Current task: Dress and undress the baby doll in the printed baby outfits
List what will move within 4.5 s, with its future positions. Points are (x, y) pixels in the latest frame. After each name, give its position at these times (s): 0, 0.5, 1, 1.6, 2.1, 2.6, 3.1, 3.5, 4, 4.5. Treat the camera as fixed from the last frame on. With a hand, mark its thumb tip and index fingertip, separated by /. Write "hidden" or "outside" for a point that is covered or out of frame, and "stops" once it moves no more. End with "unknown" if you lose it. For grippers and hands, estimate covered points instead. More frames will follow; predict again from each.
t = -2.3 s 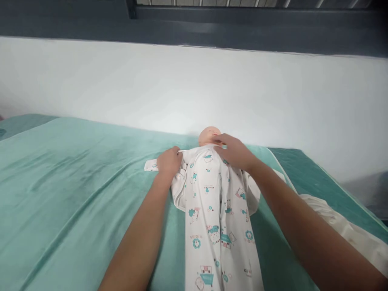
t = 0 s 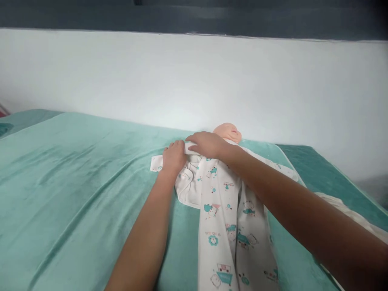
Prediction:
baby doll: (226, 166) (217, 160) (217, 160) (211, 155) (205, 155) (201, 156) (208, 156) (215, 162) stops
white baby pants with teal print: (233, 225) (233, 225) (233, 225) (233, 225) (233, 225) (233, 225) (233, 225) (224, 225) (225, 227) (224, 233)
white baby shirt with teal print: (189, 182) (184, 177) (251, 170) (255, 178) (250, 175) (248, 176) (255, 181) (269, 186) stops
left hand: (181, 151)/(184, 148) (176, 153)/(177, 146) (226, 145)/(229, 143) (248, 162)/(247, 159) (235, 149)/(237, 147) (232, 147)/(235, 145) (251, 154)/(249, 151) (207, 153)/(204, 147) (213, 155)/(207, 157) (205, 158)/(200, 159)
right hand: (191, 148)/(187, 144) (246, 162)/(242, 150) (257, 157)/(250, 148) (257, 155)/(250, 149) (265, 157)/(259, 149) (273, 158)/(271, 149) (263, 154)/(257, 146) (237, 156)/(230, 150) (225, 158)/(226, 156) (247, 171)/(259, 186)

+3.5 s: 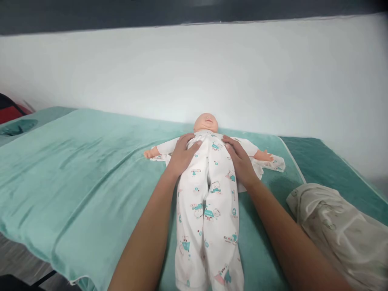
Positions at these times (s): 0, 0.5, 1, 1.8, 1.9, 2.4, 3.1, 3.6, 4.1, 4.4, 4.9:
white baby pants with teal print: (207, 206) (207, 208) (207, 214) (209, 222) (208, 222) (209, 203) (209, 212) (209, 220) (211, 223) stops
left hand: (198, 143)/(196, 138) (204, 145)/(198, 147) (197, 148)/(193, 149) (195, 189)/(186, 174) (196, 188)/(187, 172) (202, 169)/(193, 158) (195, 189)/(189, 195) (191, 189)/(190, 187) (206, 257)/(194, 213) (219, 273)/(203, 214) (215, 254)/(198, 198)
right hand: (226, 145)/(222, 140) (215, 147)/(217, 146) (234, 160)/(246, 174) (226, 184)/(236, 188) (224, 183)/(240, 192) (225, 169)/(235, 179) (230, 178)/(233, 182) (229, 201)/(239, 211) (231, 198)/(237, 206) (230, 198)/(235, 205) (223, 247)/(231, 247)

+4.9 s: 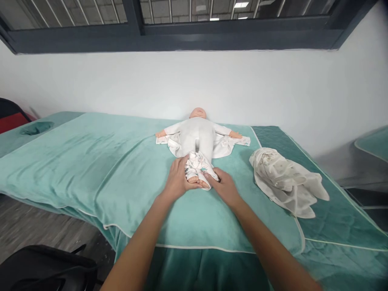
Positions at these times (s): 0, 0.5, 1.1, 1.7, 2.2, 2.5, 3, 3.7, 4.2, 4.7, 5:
baby doll: (198, 134) (198, 134) (198, 134) (198, 134) (198, 134) (198, 134) (198, 134) (197, 139) (198, 136) (161, 139) (141, 136)
white baby pants with teal print: (199, 169) (199, 175) (198, 203) hidden hidden hidden (185, 219) (156, 163) stops
left hand: (202, 187)/(190, 156) (196, 192)/(190, 169) (171, 226)/(182, 206) unknown
right hand: (205, 176)/(211, 179) (204, 189)/(210, 179) (222, 217)/(230, 208) unknown

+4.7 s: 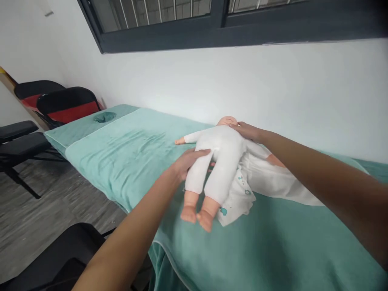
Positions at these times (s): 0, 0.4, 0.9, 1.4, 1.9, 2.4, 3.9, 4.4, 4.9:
baby doll: (219, 150) (193, 138) (195, 135) stops
white baby pants with teal print: (238, 198) (238, 198) (238, 198) (371, 228) hidden hidden outside stops
white baby shirt with teal print: (276, 178) (276, 178) (276, 178) (374, 204) hidden outside outside stops
left hand: (211, 150)/(213, 152) (185, 141)/(188, 143) (191, 144)/(185, 140) (307, 200)/(314, 196) outside (216, 285)/(209, 243) unknown
right hand: (229, 125)/(234, 126) (204, 120)/(207, 119) (247, 133)/(249, 143) (341, 177)/(326, 174) outside (251, 270)/(203, 232) outside unknown

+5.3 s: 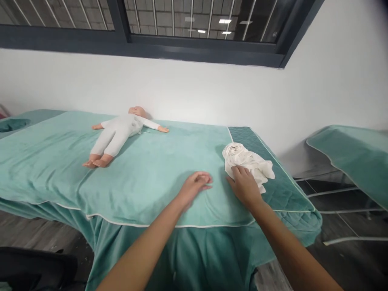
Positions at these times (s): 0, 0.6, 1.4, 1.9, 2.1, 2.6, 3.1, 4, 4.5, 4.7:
plain cream baby shirt: (250, 168) (225, 170) (213, 175) (189, 167) (190, 167) (190, 168) (172, 161) (195, 157) (192, 162) (187, 166)
cream baby pants with faint print: (236, 154) (236, 154) (230, 148) (246, 159) (253, 164) (256, 167) stops
left hand: (208, 178)/(209, 178) (201, 164)/(203, 166) (196, 161)/(200, 161) (165, 148)/(166, 149) (165, 149)/(166, 150) (177, 152)/(178, 153) (168, 127)/(168, 135) (152, 132)/(157, 128) (154, 144)/(154, 141) (174, 160)/(178, 155)
right hand: (229, 177)/(230, 174) (201, 176)/(196, 175) (224, 150)/(229, 146) unknown

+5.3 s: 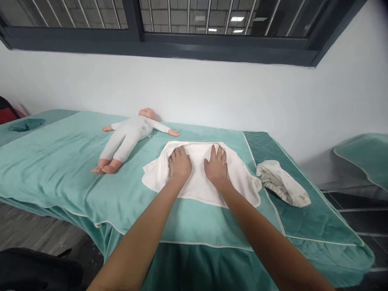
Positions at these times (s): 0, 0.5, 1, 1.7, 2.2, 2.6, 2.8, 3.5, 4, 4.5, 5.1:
plain cream baby shirt: (199, 172) (198, 158) stops
left hand: (186, 156)/(183, 148) (186, 145)/(183, 139) (187, 141)/(183, 138) (188, 141)/(184, 135) (188, 140)/(183, 139) (189, 145)/(183, 141) (190, 148)/(184, 143) (191, 157)/(185, 150) (190, 160)/(185, 153) (186, 168)/(184, 160) (160, 158)/(155, 150)
right hand: (207, 159)/(214, 146) (207, 145)/(213, 136) (206, 144)/(209, 140) (207, 143)/(213, 135) (207, 143)/(213, 138) (206, 148)/(211, 143) (205, 150)/(211, 145) (204, 158)/(210, 152) (204, 165)/(209, 157) (205, 172)/(209, 163) (210, 193)/(212, 179)

